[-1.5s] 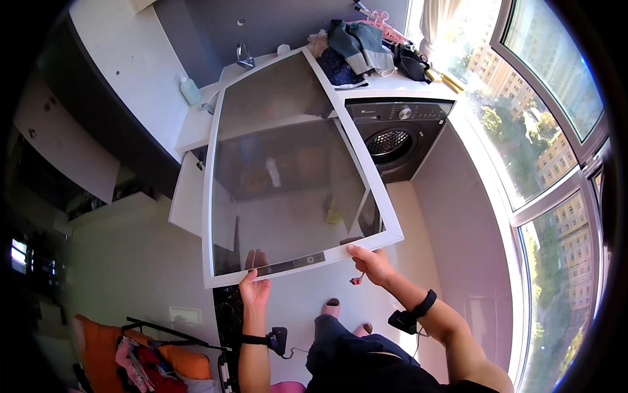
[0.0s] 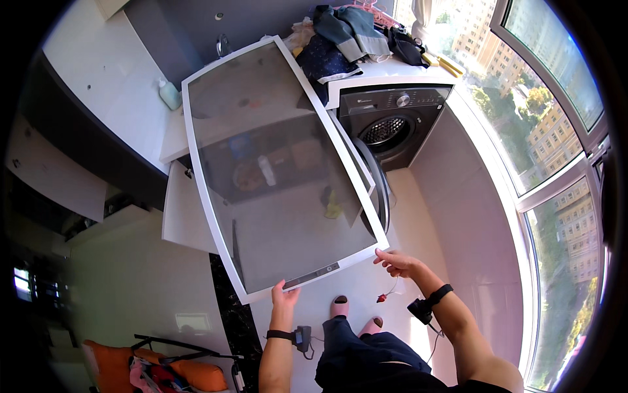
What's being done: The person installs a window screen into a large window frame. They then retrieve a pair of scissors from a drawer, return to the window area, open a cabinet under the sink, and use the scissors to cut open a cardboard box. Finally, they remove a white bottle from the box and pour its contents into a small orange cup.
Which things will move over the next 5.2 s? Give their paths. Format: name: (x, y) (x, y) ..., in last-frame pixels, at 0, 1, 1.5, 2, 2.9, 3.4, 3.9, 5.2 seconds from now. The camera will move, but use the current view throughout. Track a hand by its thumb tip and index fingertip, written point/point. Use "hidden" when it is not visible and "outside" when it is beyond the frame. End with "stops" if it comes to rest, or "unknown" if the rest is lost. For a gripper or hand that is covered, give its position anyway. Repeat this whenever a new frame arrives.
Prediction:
white-framed mesh window screen: (275, 167) (260, 155) (261, 158) (244, 130) (229, 127) (230, 139) (231, 138) (354, 193)
bunch of red keys on a white cord: (383, 297) (342, 145) (343, 145) (332, 157) (314, 178) (314, 178) hidden (443, 344)
left hand: (283, 279)/(286, 278) (281, 303)/(285, 304) (280, 292)/(281, 292) (217, 207)/(211, 204) (182, 163)/(180, 163) (183, 171)/(181, 171) (183, 172)/(180, 173) unknown
right hand: (376, 248)/(376, 262) (321, 133)/(330, 133) (321, 127)/(329, 129) (319, 130)/(329, 131) (311, 151)/(320, 153) (306, 161)/(316, 163) (302, 163)/(315, 165) (462, 331)/(470, 317)

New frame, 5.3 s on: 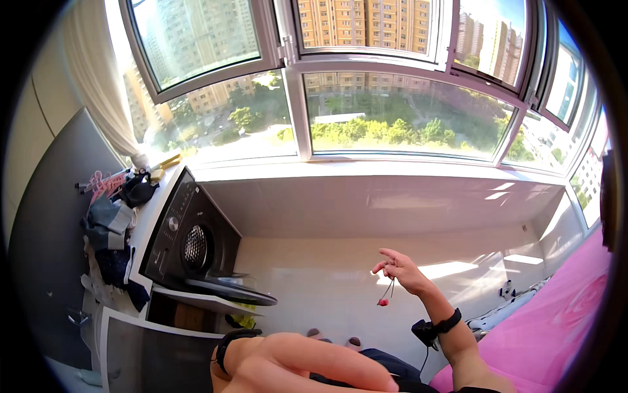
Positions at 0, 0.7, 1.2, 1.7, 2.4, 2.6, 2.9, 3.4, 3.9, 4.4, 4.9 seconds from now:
bunch of red keys on a white cord: (384, 300) (449, 191) (508, 165) (520, 151) (512, 123) (516, 122) (521, 126) (528, 134) (522, 126) (519, 117) (496, 77)
left hand: outside (459, 178)/(464, 172) (503, 152)/(506, 149) (510, 125)/(510, 123) (479, 78)/(482, 75) (477, 77)/(479, 75) (476, 77)/(478, 74) (477, 78)/(479, 75) (487, 74)/(486, 73) (491, 75)/(490, 74) (492, 77)/(494, 76)
right hand: (386, 266)/(380, 251) (455, 188)/(457, 156) (506, 158)/(502, 155) (516, 136)/(512, 137) (512, 113)/(509, 114) (512, 109)/(509, 110) (514, 110)/(512, 111) (518, 114)/(516, 115) (517, 109)/(514, 110) (517, 104)/(516, 105) (498, 82)/(500, 78)

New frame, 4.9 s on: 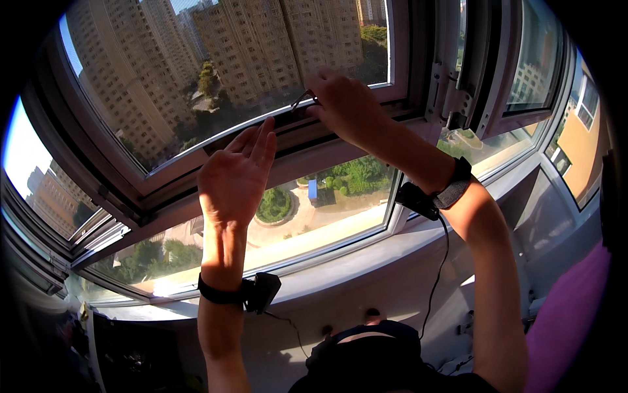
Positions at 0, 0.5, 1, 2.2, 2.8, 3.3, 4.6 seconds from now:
white-framed mesh window screen: (226, 64) (226, 64) (226, 64) outside outside outside (92, 392)
bunch of red keys on a white cord: (302, 100) (375, 164) (383, 160) hidden hidden hidden hidden
left hand: (233, 152)/(256, 128) (234, 153)/(259, 125) (237, 156)/(259, 126) (215, 220)/(229, 195) (196, 193)/(191, 162) (211, 238)/(205, 211) outside
right hand: (314, 110)/(317, 93) (308, 113)/(305, 103) (319, 109)/(314, 101) (322, 151)/(328, 136) (321, 165)/(327, 151) (322, 224)/(330, 214) outside

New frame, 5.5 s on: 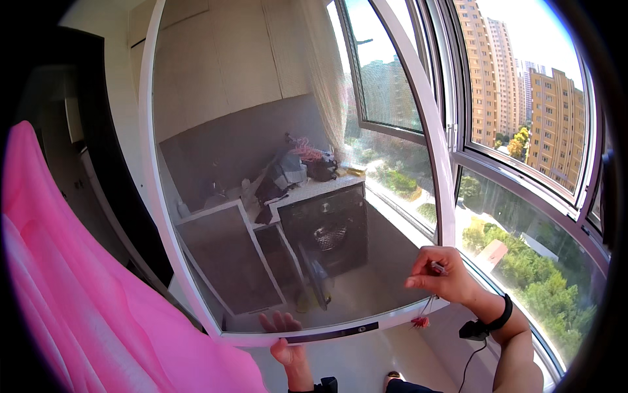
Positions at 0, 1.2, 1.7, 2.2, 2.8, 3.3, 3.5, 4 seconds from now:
white-framed mesh window screen: (294, 157) (247, 190) (183, 197) (173, 215) (213, 237) (220, 248) (222, 251) (224, 255)
bunch of red keys on a white cord: (421, 320) (343, 163) (235, 219) (261, 250) (280, 271) (276, 282) (275, 285) hidden
left hand: (285, 342)/(259, 316) (248, 322)/(241, 317) (136, 263)/(128, 259) (104, 241)/(107, 240) (156, 257)/(157, 256) (169, 262)/(170, 261) (172, 264)/(173, 264) (176, 267)/(176, 267)
right hand: (413, 282)/(421, 277) (317, 107)/(323, 117) (227, 193)/(235, 190) (232, 224)/(239, 221) (264, 257)/(272, 252) (268, 271)/(276, 265) (269, 274)/(276, 267) (272, 276)/(279, 273)

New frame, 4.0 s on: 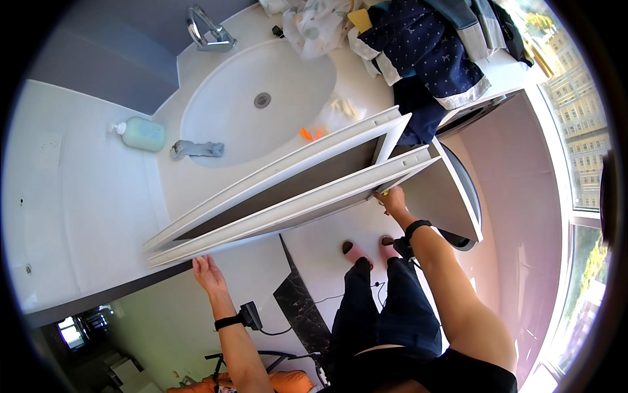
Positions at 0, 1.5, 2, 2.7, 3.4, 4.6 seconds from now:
white-framed mesh window screen: (299, 211) (487, 294) hidden hidden hidden hidden
bunch of red keys on a white cord: hidden (464, 297) (536, 314) (588, 242) (594, 224) (583, 214)
left hand: (198, 257)/(196, 251) (469, 303)/(466, 300) (546, 301)/(539, 311) (595, 226)/(594, 232) (600, 205)/(599, 209) (589, 200)/(588, 206)
right hand: (375, 192)/(383, 183) (522, 291)/(510, 291) (545, 338)/(546, 330) unknown

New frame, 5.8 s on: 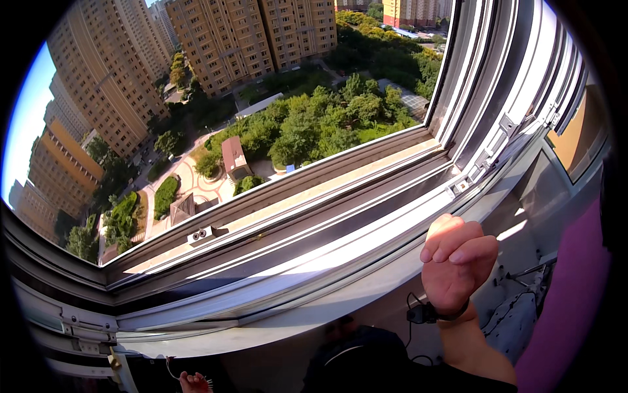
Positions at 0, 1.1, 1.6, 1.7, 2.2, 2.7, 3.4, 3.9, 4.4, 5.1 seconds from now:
bunch of red keys on a white cord: (199, 382) (195, 371) hidden hidden hidden hidden (295, 377) outside outside outside
left hand: (182, 376)/(185, 373) (175, 367)/(179, 364) (186, 353)/(190, 353) (186, 357)/(189, 356) (250, 382)/(251, 377) (282, 367)/(284, 359) (302, 388)/(303, 379) outside outside outside
right hand: (461, 261)/(457, 256) (472, 205)/(466, 189) (468, 223)/(470, 217) (494, 226)/(498, 220) (543, 166)/(544, 162) (537, 156)/(539, 152) (523, 182)/(528, 177) (428, 325)/(424, 322) outside outside

